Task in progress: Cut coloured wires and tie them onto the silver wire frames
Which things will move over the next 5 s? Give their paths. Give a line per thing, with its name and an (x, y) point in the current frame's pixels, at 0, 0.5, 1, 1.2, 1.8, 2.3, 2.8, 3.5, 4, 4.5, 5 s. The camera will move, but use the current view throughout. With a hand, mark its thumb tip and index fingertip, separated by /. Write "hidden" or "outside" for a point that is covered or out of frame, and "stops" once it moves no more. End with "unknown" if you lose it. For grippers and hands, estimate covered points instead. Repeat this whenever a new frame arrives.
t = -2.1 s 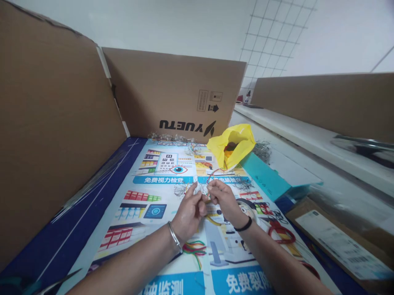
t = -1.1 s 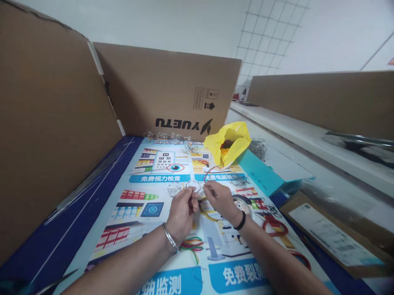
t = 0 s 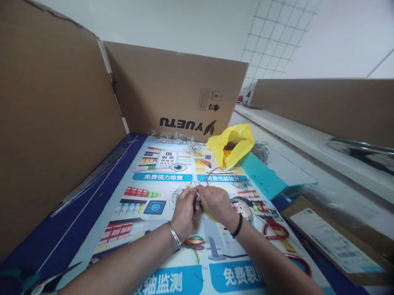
silver wire frame: (179, 193) (179, 193) (185, 199) (185, 199) (186, 188) (190, 178) (186, 181) (189, 182) (189, 180) (186, 182) (185, 182)
short green wire piece: (198, 193) (198, 188) (197, 188) (195, 188) (193, 185) (192, 186) (192, 187) (201, 184) (204, 178) (192, 184) (189, 186)
left hand: (199, 189)/(198, 197) (199, 206)/(199, 205) (179, 196)/(178, 200) (180, 197)/(178, 203) (184, 190)/(185, 195) (193, 184)/(192, 194) (183, 182)/(181, 190) (184, 185)/(183, 190) (185, 185)/(186, 188) (186, 189)/(189, 192) (188, 189)/(191, 193)
right hand: (200, 193)/(197, 190) (202, 191)/(199, 193) (200, 191)/(198, 192) (199, 191)/(197, 190) (195, 186)/(193, 187) (195, 188)/(190, 188) (195, 189)/(193, 190) (207, 190)/(200, 185) (208, 180)/(204, 181) (194, 190)/(193, 191) (192, 192)/(190, 190)

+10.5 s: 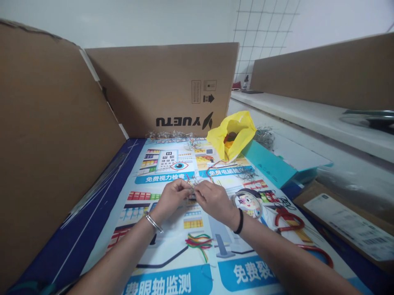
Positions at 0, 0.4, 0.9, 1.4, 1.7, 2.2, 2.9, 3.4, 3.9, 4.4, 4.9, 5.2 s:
left hand: (192, 191)/(190, 191) (194, 190)/(189, 191) (191, 192)/(189, 190) (188, 190)/(191, 191) (188, 192)/(196, 192) (189, 192)/(196, 192) (188, 191)/(194, 193) (184, 186)/(187, 189) (184, 191)/(187, 194) (191, 196)/(192, 201) (189, 188)/(188, 193) (190, 187)/(189, 191)
right hand: (198, 190)/(196, 194) (197, 193)/(197, 197) (197, 190)/(191, 187) (197, 189)/(193, 187) (197, 185)/(192, 186) (196, 185)/(193, 186) (198, 186)/(195, 189) stops

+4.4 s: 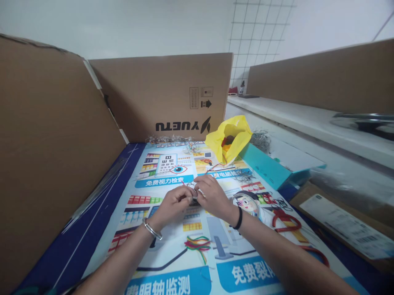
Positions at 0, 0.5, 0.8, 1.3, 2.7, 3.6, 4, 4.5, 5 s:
left hand: (190, 198)/(191, 203) (187, 191)/(186, 195) (189, 190)/(188, 193) (189, 192)/(190, 192) (188, 193)/(186, 191) (186, 193)/(183, 193) (184, 195)/(188, 197) stops
right hand: (199, 191)/(195, 192) (200, 192)/(195, 193) (199, 193)/(194, 194) (199, 192)/(195, 193) (196, 193)/(189, 187) (192, 192)/(190, 195) (193, 193)/(190, 196) (190, 194)/(187, 198) (191, 193)/(186, 193)

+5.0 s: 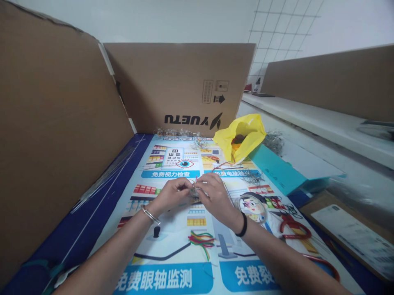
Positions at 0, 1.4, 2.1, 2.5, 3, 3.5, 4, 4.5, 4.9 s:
right hand: (199, 188)/(194, 188) (199, 190)/(196, 193) (198, 189)/(195, 191) (197, 190)/(196, 192) (199, 190)/(197, 192) (199, 190)/(196, 192) (198, 191)/(195, 193) (200, 189)/(198, 193) (201, 188)/(201, 192)

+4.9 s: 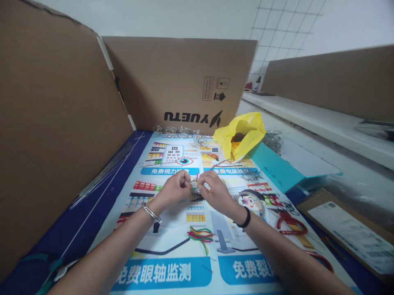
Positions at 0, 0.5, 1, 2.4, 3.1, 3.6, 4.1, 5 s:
left hand: (190, 190)/(190, 184) (191, 189)/(188, 182) (196, 188)/(189, 181) (193, 184)/(188, 182) (180, 192)/(181, 189) (178, 192)/(179, 190) (177, 194)/(179, 193) (175, 194)/(177, 193)
right hand: (201, 184)/(200, 189) (204, 186)/(201, 189) (199, 189)/(195, 186) (208, 181)/(205, 179) (213, 226)/(210, 229) (209, 231)/(206, 228) (209, 229)/(205, 228) (208, 227)/(209, 234)

